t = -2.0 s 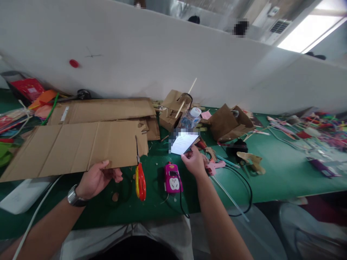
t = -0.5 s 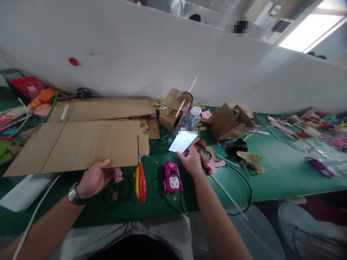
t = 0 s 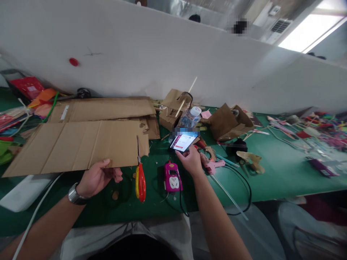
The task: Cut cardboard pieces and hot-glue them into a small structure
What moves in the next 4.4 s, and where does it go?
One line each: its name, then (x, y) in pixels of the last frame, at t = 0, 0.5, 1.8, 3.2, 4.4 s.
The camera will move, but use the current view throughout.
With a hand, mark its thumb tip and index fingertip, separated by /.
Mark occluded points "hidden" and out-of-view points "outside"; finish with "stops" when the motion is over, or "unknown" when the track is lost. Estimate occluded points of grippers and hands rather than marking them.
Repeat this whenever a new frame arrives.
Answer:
long brown cardboard sheet: (81, 147) (81, 146) (72, 149) (94, 149) (79, 144)
red and yellow scissors: (140, 171) (140, 171) (144, 178) (143, 184) (132, 204)
left hand: (113, 161)/(117, 171) (112, 161)/(116, 170) (114, 166)/(122, 181) (110, 164)/(108, 184) (104, 154)/(100, 177)
right hand: (177, 150)/(181, 146) (192, 146)/(195, 145) (133, 176)/(144, 173) (135, 181)/(136, 177) (119, 212)/(123, 194)

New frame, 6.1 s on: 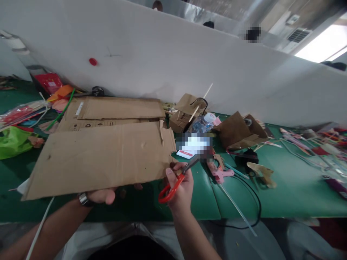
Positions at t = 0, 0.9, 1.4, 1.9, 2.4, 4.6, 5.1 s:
long brown cardboard sheet: (103, 159) (91, 141) (90, 141) (88, 141) (87, 141) (81, 140) (81, 140)
red and yellow scissors: (179, 179) (156, 206) (154, 201) (153, 198) (153, 197) (157, 188) (157, 186)
right hand: (167, 167)/(175, 171) (148, 212)/(142, 202) (145, 195)/(141, 189) (146, 193)/(141, 188) (144, 194)/(141, 189) (143, 184)/(144, 182) (151, 183)/(151, 172)

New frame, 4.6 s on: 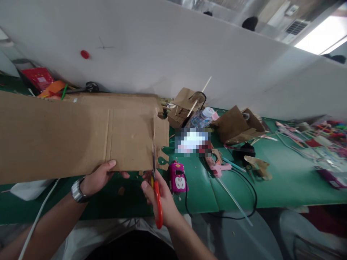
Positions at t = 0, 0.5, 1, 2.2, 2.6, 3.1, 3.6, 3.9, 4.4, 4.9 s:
long brown cardboard sheet: (76, 138) (76, 138) (76, 139) (80, 139) (84, 138) (82, 142) (84, 141) (86, 139) (87, 141) (88, 141)
red and yellow scissors: (156, 184) (156, 182) (157, 178) (158, 177) (157, 175) (160, 172) (159, 170) (158, 169) stops
right hand: (142, 180)/(143, 178) (150, 179)/(149, 168) (149, 175)/(149, 172) (150, 172)/(150, 170) (148, 172)/(148, 176) (153, 168)/(151, 174) (151, 170)/(153, 175) (150, 168)/(151, 177) (152, 165)/(150, 175) (151, 164)/(148, 178)

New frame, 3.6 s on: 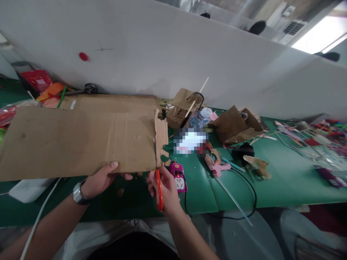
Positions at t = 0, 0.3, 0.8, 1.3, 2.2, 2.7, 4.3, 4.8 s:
long brown cardboard sheet: (82, 143) (84, 141) (85, 143) (86, 143) (82, 143) (91, 140) (92, 142) (108, 145)
red and yellow scissors: (157, 171) (156, 170) (157, 168) (157, 167) (157, 168) (155, 168) (160, 162) (166, 162)
ragged cardboard strip: hidden hidden hidden hidden (160, 135) (159, 126) stops
left hand: (119, 162)/(126, 165) (119, 161)/(126, 166) (121, 161)/(128, 169) (122, 160)/(128, 167) (119, 162)/(126, 171) (114, 157)/(120, 158) unknown
right hand: (150, 170)/(151, 176) (149, 169)/(149, 178) (150, 166)/(149, 176) (149, 165)/(146, 179) (150, 166)/(150, 174) (146, 168)/(146, 171) (150, 160)/(151, 164) (152, 164)/(155, 163)

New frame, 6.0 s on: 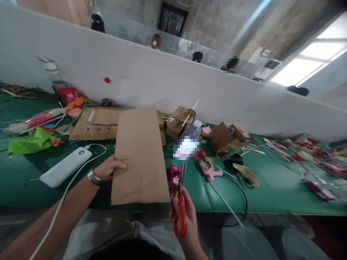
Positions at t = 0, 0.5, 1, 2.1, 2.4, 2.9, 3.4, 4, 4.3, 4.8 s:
long brown cardboard sheet: (139, 154) (142, 183) (133, 184) (127, 191) (132, 184) (135, 176) (136, 174) (134, 175) (134, 167) (137, 166)
red and yellow scissors: (180, 198) (172, 204) (162, 200) (170, 216) (174, 218) (173, 223) (171, 229) (170, 232) (177, 226) (172, 215)
left hand: (127, 166)/(131, 158) (119, 182)/(117, 165) (113, 242)/(114, 205) (113, 211)/(112, 187) (116, 207)/(116, 181) (120, 205)/(123, 192) (120, 205)/(124, 193) (119, 204)/(123, 193) (113, 187)/(119, 186) (117, 190)/(122, 176)
right hand: (173, 196)/(173, 185) (160, 210)/(162, 194) (151, 206)/(154, 193) (158, 229)/(160, 207) (161, 238)/(163, 205) (156, 238)/(164, 211) (156, 237)/(162, 212) (154, 242)/(161, 216) (166, 235)/(166, 211) (158, 225)/(163, 206)

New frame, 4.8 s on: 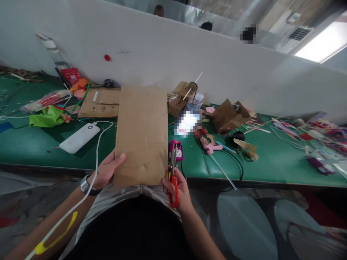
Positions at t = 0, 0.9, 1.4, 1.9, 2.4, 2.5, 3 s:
long brown cardboard sheet: (142, 136) (146, 160) (147, 161) (143, 151) (148, 122) (142, 108) (140, 82)
red and yellow scissors: (173, 176) (177, 178) (177, 175) (172, 185) (175, 192) (170, 184) (154, 152)
left hand: (125, 152)/(129, 145) (133, 167)/(135, 155) (136, 183)/(135, 175) (132, 164)/(127, 154) (136, 152)/(129, 139) (134, 142)/(127, 130) (133, 106)/(128, 97)
right hand: (161, 181)/(166, 170) (167, 179)/(168, 171) (171, 176)/(169, 170) (170, 183)/(163, 183) (169, 181)/(160, 183) (163, 177)/(157, 175) (152, 148)/(145, 148)

